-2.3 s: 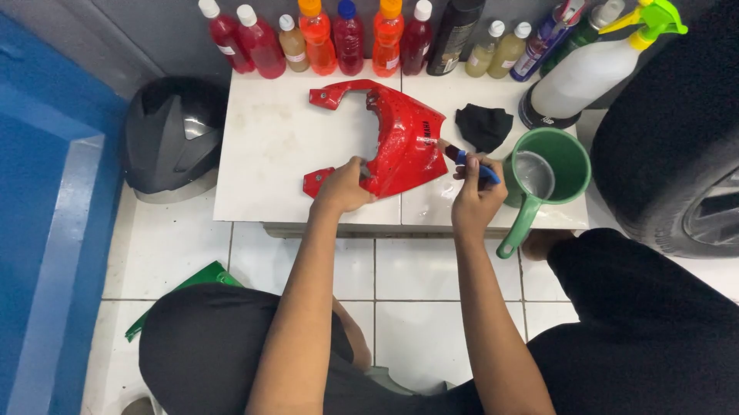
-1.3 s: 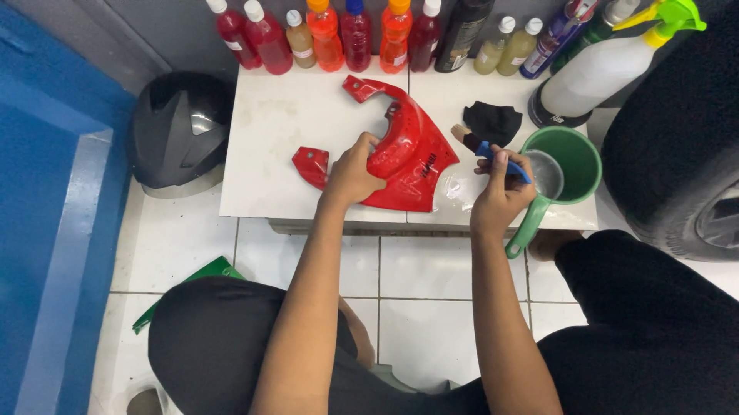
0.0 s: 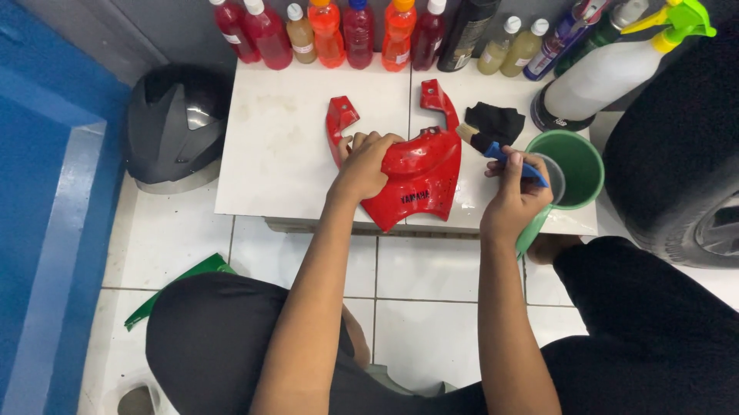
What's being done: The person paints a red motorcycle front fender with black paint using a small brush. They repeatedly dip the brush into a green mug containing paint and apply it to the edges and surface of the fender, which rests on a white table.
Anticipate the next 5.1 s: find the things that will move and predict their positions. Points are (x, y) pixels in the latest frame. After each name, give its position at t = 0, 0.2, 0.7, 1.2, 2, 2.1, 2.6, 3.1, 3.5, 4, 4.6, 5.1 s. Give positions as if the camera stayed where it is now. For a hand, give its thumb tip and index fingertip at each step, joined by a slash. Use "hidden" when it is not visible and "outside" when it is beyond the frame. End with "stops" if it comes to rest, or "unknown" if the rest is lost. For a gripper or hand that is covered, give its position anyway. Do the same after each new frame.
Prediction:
red motorcycle fender: (406, 167) (405, 164) (421, 160) (405, 158) stops
blue-handled paintbrush: (500, 154) (503, 151) (594, 159) (580, 142) (574, 154) (568, 157) (563, 166) (574, 162) (571, 155) (575, 155) (568, 152) (582, 146)
green plastic mug with long handle: (562, 172) (562, 172) (562, 172) (578, 171) (592, 160) (591, 159) (581, 164) (576, 168) (570, 167) (565, 166) stops
left hand: (382, 177)/(399, 143) (383, 171)/(402, 136) (418, 176)/(440, 122) (554, 237)/(511, 196) (540, 224)/(522, 156) (541, 221)/(524, 155) (533, 223)/(521, 163) (525, 227)/(518, 163) (526, 227)/(514, 166) (526, 225)/(512, 163) (528, 223)/(513, 164) (537, 219)/(512, 162)
right hand: (518, 151)/(506, 152) (523, 148)/(512, 151) (619, 156)/(607, 160) (569, 145)/(566, 137) (578, 149)/(568, 148) (572, 147)/(562, 148) (571, 151)/(561, 156) (570, 168)/(563, 164) (581, 167)/(565, 171) (571, 161)/(565, 158) (583, 136)/(572, 142) (591, 131)/(580, 138)

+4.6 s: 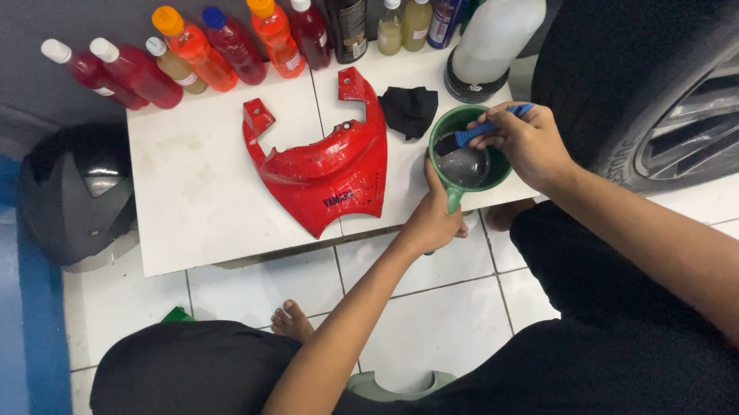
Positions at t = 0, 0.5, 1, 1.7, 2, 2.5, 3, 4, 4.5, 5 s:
red motorcycle fender: (324, 171) (324, 171) (324, 171) (324, 171) (305, 169) (306, 167) (309, 165) (308, 165) (314, 161) (313, 160)
blue-handled paintbrush: (477, 131) (487, 123) (512, 96) (311, 124) (313, 130) (296, 140) (337, 110) (291, 148) (292, 166) (308, 141)
left hand: (458, 213)/(430, 155) (465, 207)/(428, 152) (476, 208)/(415, 163) (334, 207)/(329, 207) (312, 213)/(304, 216) (311, 209)/(305, 213) (312, 207)/(307, 211) (319, 222)/(305, 214) (316, 218)/(308, 211) (313, 219)/(307, 211)
right hand: (487, 111)/(478, 120) (491, 105)/(483, 115) (525, 62)/(522, 83) (314, 104)/(312, 112) (318, 110)/(316, 120) (299, 129)/(296, 130) (338, 88)/(337, 97) (289, 134)/(286, 138) (292, 164)/(289, 168) (307, 136)/(306, 140)

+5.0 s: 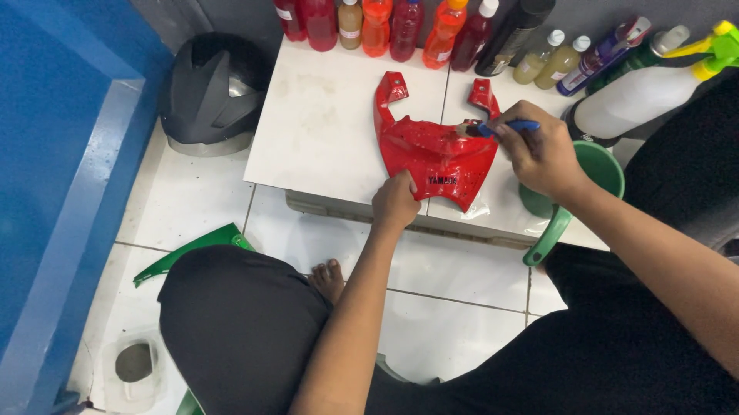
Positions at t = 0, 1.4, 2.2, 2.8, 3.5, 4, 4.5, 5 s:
blue-handled paintbrush: (493, 128) (443, 183) (466, 180) (482, 175) (518, 148) (523, 147) (546, 124) (533, 126)
left hand: (414, 200)/(414, 191) (407, 204)/(399, 196) (406, 206)/(396, 193) (402, 207)/(395, 193) (430, 166)/(450, 114) (439, 164)/(453, 127) (449, 168)/(451, 132) (447, 170)/(447, 133)
right hand: (495, 124)/(492, 127) (446, 203)/(438, 198) (470, 187)/(463, 183) (480, 175)/(477, 174) (523, 144)/(520, 147) (519, 145)/(516, 145) (553, 116)/(547, 123) (539, 119)/(534, 123)

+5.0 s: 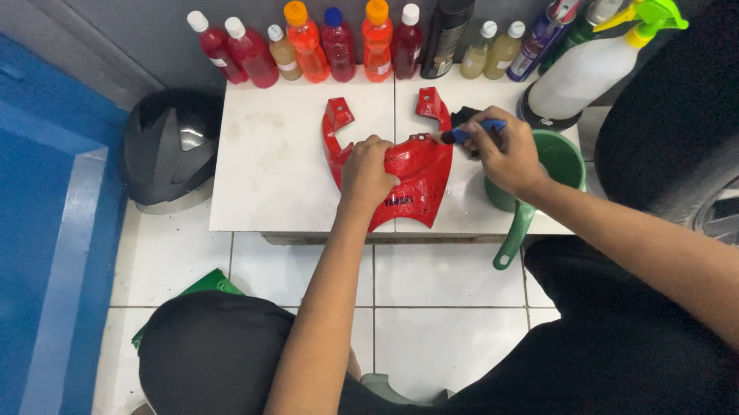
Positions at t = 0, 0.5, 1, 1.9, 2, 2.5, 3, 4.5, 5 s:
blue-handled paintbrush: (464, 133) (464, 135) (469, 135) (469, 139) (479, 133) (476, 144) (474, 145) (466, 163) (459, 184)
right hand: (468, 125)/(465, 129) (466, 129)/(464, 133) (473, 126)/(470, 130) (478, 123)/(472, 133) (486, 123)/(481, 128) (479, 136)/(475, 141) (473, 141)/(467, 144) (465, 163)/(461, 164) (455, 181)/(455, 182)

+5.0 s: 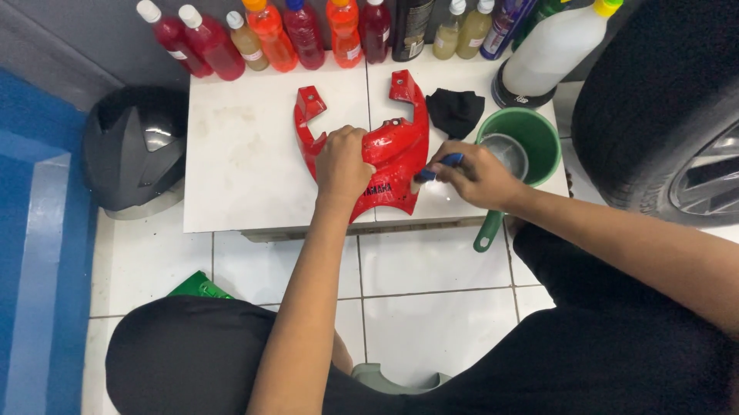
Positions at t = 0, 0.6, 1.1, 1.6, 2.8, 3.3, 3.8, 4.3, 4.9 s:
red motorcycle fender: (375, 156) (374, 156) (374, 156) (374, 156) (375, 157) (375, 158) (376, 159) (373, 163) (344, 177)
blue-handled paintbrush: (435, 169) (442, 155) (438, 147) (438, 141) (451, 122) (447, 126) (449, 118) (467, 108) (472, 101)
left hand: (369, 170)/(363, 138) (369, 171)/(362, 139) (369, 171)/(364, 140) (368, 172)/(362, 140) (369, 171)/(363, 141) (370, 172)/(364, 141) (370, 173)/(364, 141) (388, 173)/(372, 138) (345, 183)/(357, 153)
right hand: (431, 167)/(431, 168) (435, 159)/(432, 159) (432, 150)/(429, 150) (432, 144)/(429, 145) (451, 121)/(447, 123) (448, 122)/(444, 124) (450, 118)/(447, 117) (475, 104)/(471, 105) (482, 94)/(474, 98)

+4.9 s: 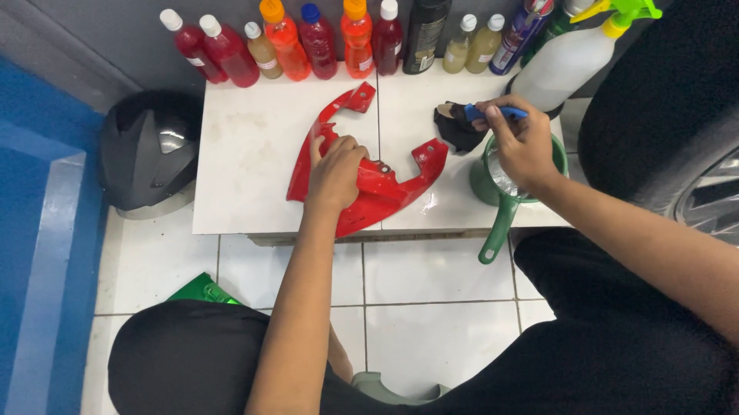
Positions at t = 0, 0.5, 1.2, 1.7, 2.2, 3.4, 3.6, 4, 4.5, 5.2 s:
blue-handled paintbrush: (479, 112) (540, 110) (551, 168) (547, 169) (546, 169) (570, 152) (555, 162) (544, 169) (575, 152) (589, 154)
green plastic mug with long handle: (523, 166) (523, 166) (543, 178) (539, 184) stops
left hand: (352, 188)/(365, 159) (343, 176)/(369, 146) (550, 230)/(488, 173) (528, 241)/(491, 176) (523, 243)/(490, 169) (511, 236)/(486, 172) (511, 238)/(486, 174) (511, 236)/(486, 173) (517, 238)/(484, 174) (532, 251)/(472, 181)
right hand: (489, 105)/(481, 108) (563, 90)/(554, 103) (554, 161)/(552, 164) (561, 152)/(550, 158) (562, 151)/(551, 158) (575, 148)/(569, 151) (571, 146)/(561, 153) (561, 153)/(553, 159) (584, 151)/(579, 154) (604, 143)/(599, 151)

